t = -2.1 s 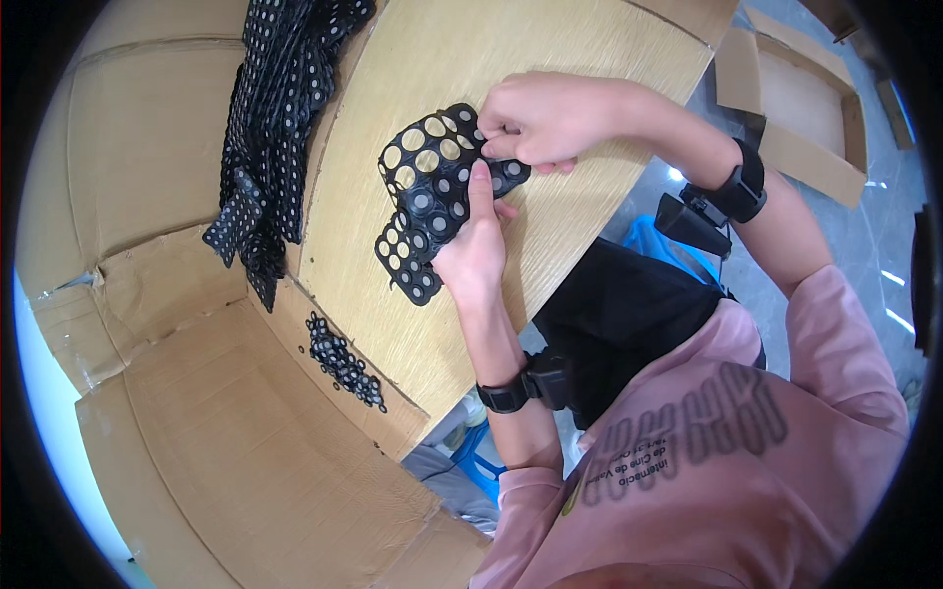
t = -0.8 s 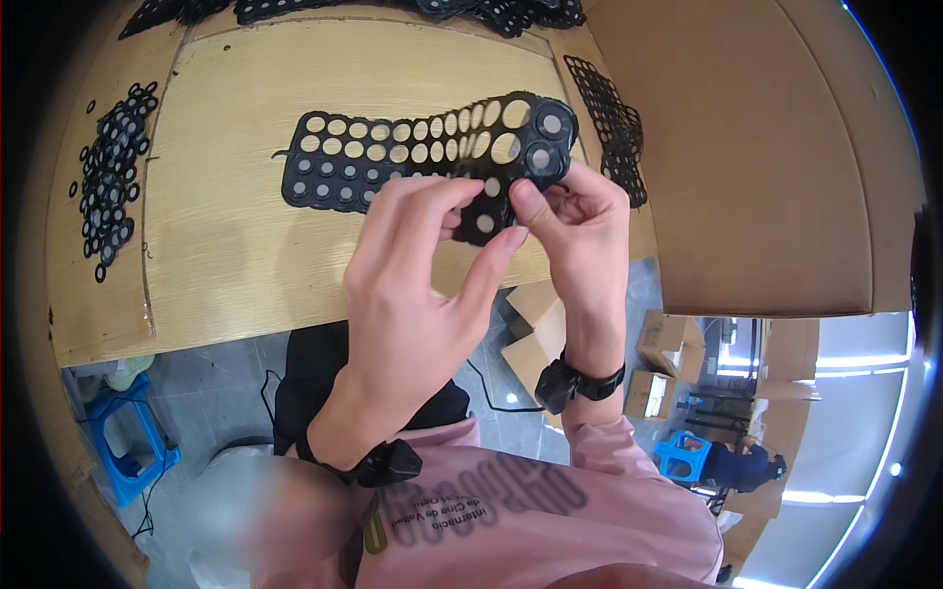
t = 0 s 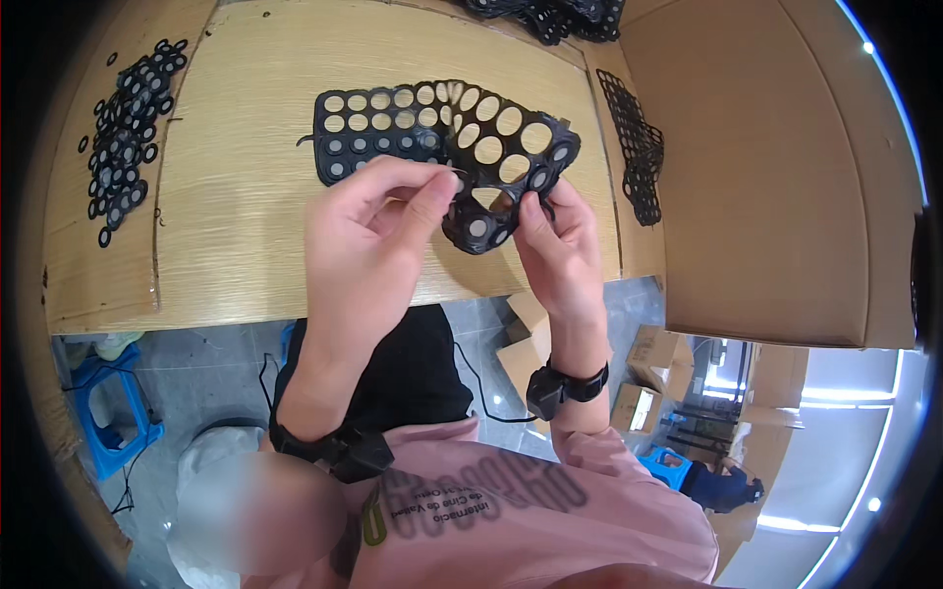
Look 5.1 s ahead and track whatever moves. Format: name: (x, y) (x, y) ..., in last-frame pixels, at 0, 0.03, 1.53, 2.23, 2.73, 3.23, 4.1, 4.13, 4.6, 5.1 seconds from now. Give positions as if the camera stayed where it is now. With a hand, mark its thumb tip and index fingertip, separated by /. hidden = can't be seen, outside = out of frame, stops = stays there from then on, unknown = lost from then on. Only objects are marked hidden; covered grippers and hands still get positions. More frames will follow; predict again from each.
black perforated rubber sheet: (454, 140) (454, 140) (459, 148) (458, 149) (472, 140) (467, 142) (463, 156) (465, 155) (472, 162) (466, 156)
small black rubber ring: hidden hidden hidden (474, 218) (124, 138) (89, 249) (89, 249) (88, 246) (80, 219) (76, 202)
left hand: (457, 190)/(455, 183) (448, 184)/(447, 178) (485, 221)/(477, 191) (472, 224)/(475, 211) (120, 143)/(115, 138) (453, 213)/(448, 179) (138, 217)/(137, 203) (99, 234)/(95, 217) (70, 290)/(64, 281) (71, 203)/(64, 194)
right hand: (521, 201)/(503, 178) (518, 196)/(502, 175) (506, 205)/(500, 193) (508, 220)/(512, 204) (536, 207)/(544, 191) (512, 213)/(530, 192) (537, 198)/(544, 176) (539, 197)/(546, 176) (559, 194)/(568, 178) (560, 187)/(584, 165)

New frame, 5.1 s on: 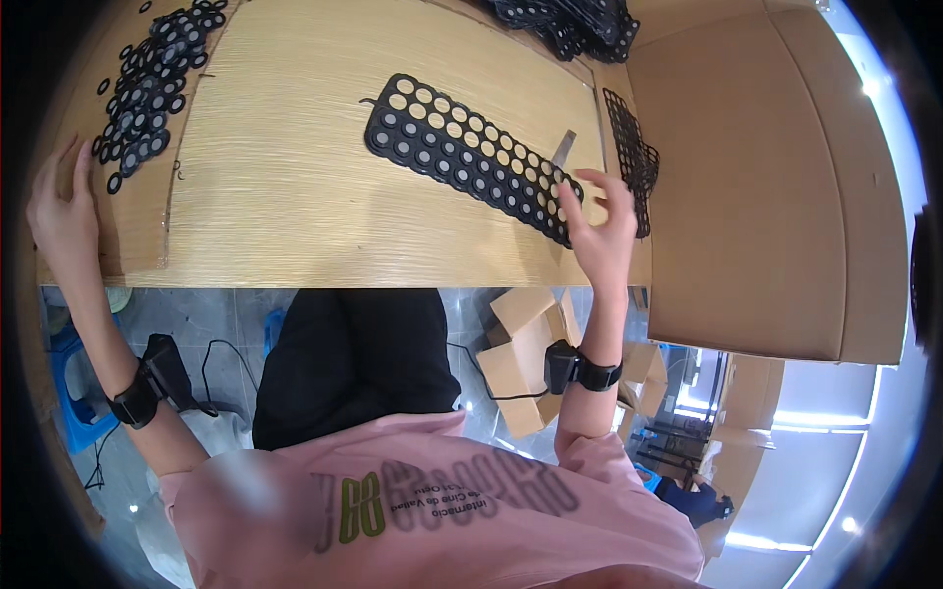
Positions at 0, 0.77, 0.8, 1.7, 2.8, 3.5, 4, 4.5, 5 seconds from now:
black perforated rubber sheet: (479, 155) (473, 151) (471, 153) (468, 165) (474, 157) (462, 159) (478, 170) (468, 176) (468, 168)
small black rubber ring: (87, 144) (92, 174) stops
small black rubber ring: hidden hidden hidden hidden hidden (459, 196) (136, 87) hidden hidden
left hand: (80, 146)/(74, 136) (500, 226)/(496, 202) (501, 227)/(495, 201) (456, 212)/(459, 215) (499, 222)/(493, 196) (450, 197)/(453, 189) (134, 106)/(133, 92) (315, 130)/(314, 118) (494, 218)/(480, 199)
right hand: (564, 193)/(588, 174) (522, 228)/(521, 194) (518, 230)/(517, 193) (493, 244)/(506, 225) (515, 222)/(528, 199) (495, 224)/(503, 198) (550, 215)/(551, 195) (519, 212)/(532, 208) (513, 204)/(512, 203)

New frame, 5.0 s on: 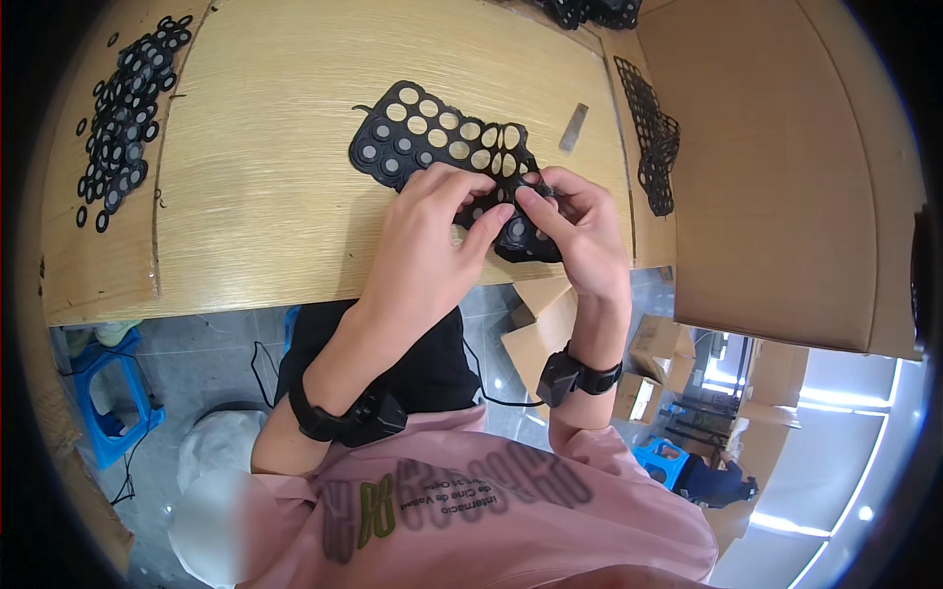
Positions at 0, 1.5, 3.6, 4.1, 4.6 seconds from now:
black perforated rubber sheet: (469, 155) (492, 141) (492, 141) (498, 143) (493, 123)
left hand: (498, 210)/(482, 189) (127, 116)/(124, 101) (138, 19)/outside (487, 156)/(494, 124) (481, 134)/(478, 109)
right hand: (519, 193)/(519, 191) (621, 226)/(630, 217) (857, 400)/(868, 375) (519, 173)/(532, 155) (515, 144)/(530, 135)

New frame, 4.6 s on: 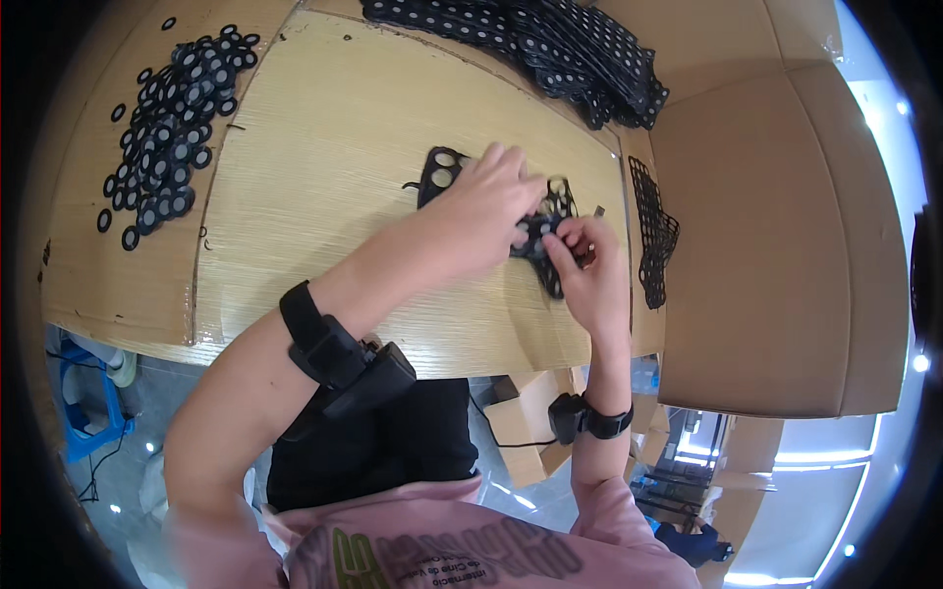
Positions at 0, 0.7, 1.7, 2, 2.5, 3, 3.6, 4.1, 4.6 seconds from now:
black perforated rubber sheet: (530, 224) (491, 134) (494, 157) (494, 163) (488, 164) (501, 153) (491, 152) (491, 149) (497, 166)
small black rubber ring: hidden hidden hidden hidden (491, 178) (252, 25) hidden hidden hidden
left hand: (520, 235)/(522, 212) (500, 165)/(499, 147) (496, 193)/(495, 177) (492, 193)/(493, 175) (477, 179)/(488, 167) (247, 32)/(251, 20) (459, 141)/(458, 121) (501, 191)/(488, 175) (468, 161)/(477, 152)
right hand: (545, 245)/(560, 238) (513, 162)/(511, 158) (516, 190)/(521, 178) (518, 187)/(521, 181) (524, 186)/(529, 179) (543, 165)/(542, 166) (519, 169)/(517, 165) (505, 186)/(508, 182) (517, 176)/(520, 172)

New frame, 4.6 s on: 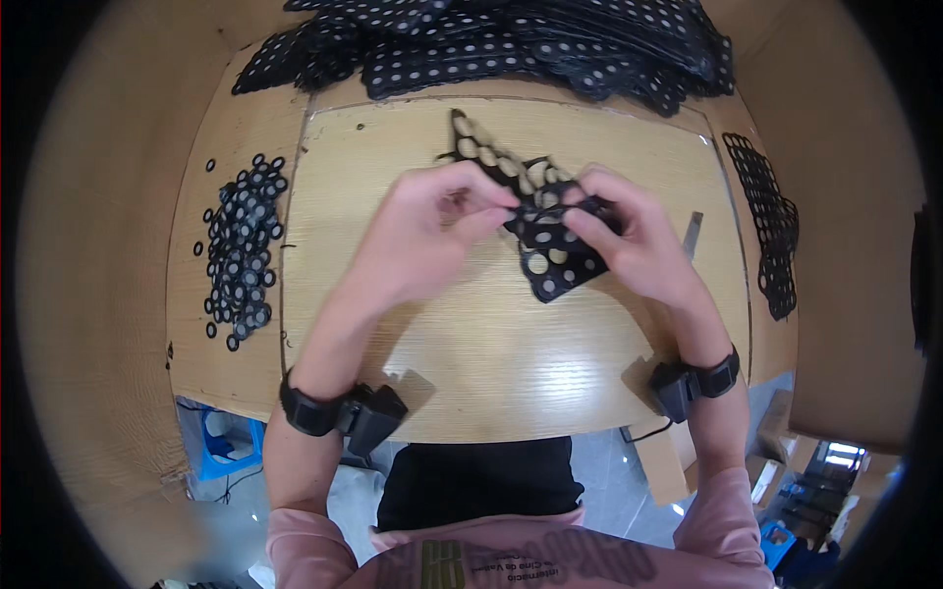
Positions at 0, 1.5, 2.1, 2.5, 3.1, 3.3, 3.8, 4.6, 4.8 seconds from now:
black perforated rubber sheet: (538, 214) (557, 225) (530, 190) (527, 181) (541, 194) (539, 203) (547, 201) (545, 184) (544, 187)
small black rubber ring: (514, 212) (304, 213) (304, 213) (304, 213) (304, 213) (304, 213) (304, 213) (333, 193) (347, 190)
left hand: (499, 222)/(507, 208) (550, 243)/(525, 220) (527, 218)/(503, 206) (534, 231)/(515, 214) (542, 250)/(536, 223) (533, 257)/(528, 236) (503, 237)/(499, 226) (322, 207)/(318, 183) (340, 206)/(340, 181)
right hand: (562, 220)/(565, 214) (584, 194)/(578, 202) (599, 189)/(616, 162) (553, 227)/(560, 185) (558, 242)/(563, 222) (551, 249)/(560, 231) (568, 222)/(573, 212) (587, 187)/(594, 183) (583, 189)/(590, 185)

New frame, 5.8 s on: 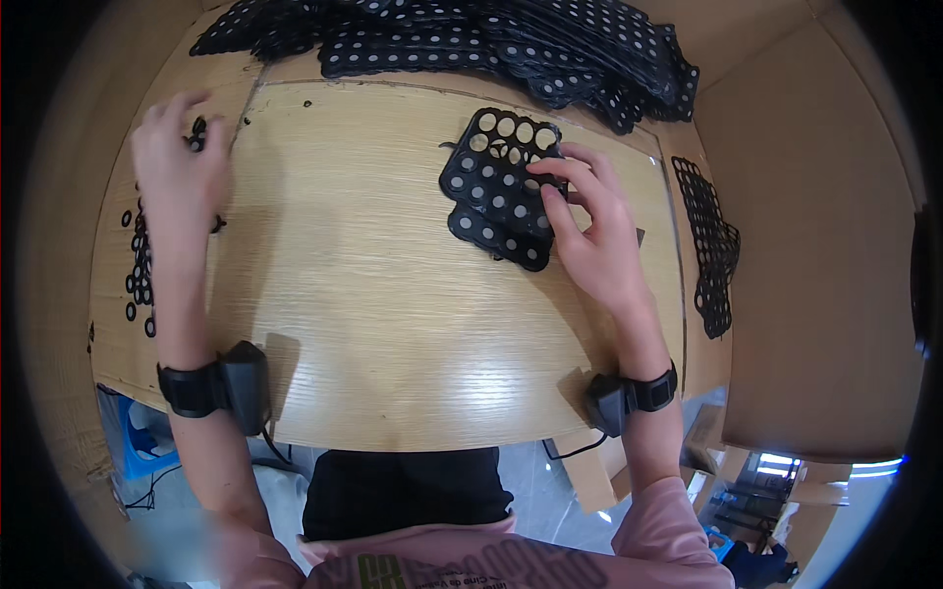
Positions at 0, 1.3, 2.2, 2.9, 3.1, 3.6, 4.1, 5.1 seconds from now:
black perforated rubber sheet: (501, 184) (483, 216) (467, 233) (473, 197) (491, 211) (485, 221) (488, 220) (487, 213)
small black rubber ring: (199, 127) (256, 108) stops
small black rubber ring: hidden hidden hidden hidden hidden hidden (475, 223) (437, 223)
left hand: (210, 115)/(201, 92) (468, 258)/(463, 223) (416, 242)/(425, 212) (321, 143)/(314, 133) (453, 229)/(451, 198) (468, 242)/(463, 199) (466, 237)/(474, 209) (471, 245)/(452, 213)
right hand: (552, 191)/(546, 170) (491, 247)/(493, 233) (482, 245)/(490, 245) (503, 202)/(489, 217) (503, 206)/(487, 222) (484, 230)/(478, 214) (491, 231)/(491, 219) (487, 228)/(487, 214)

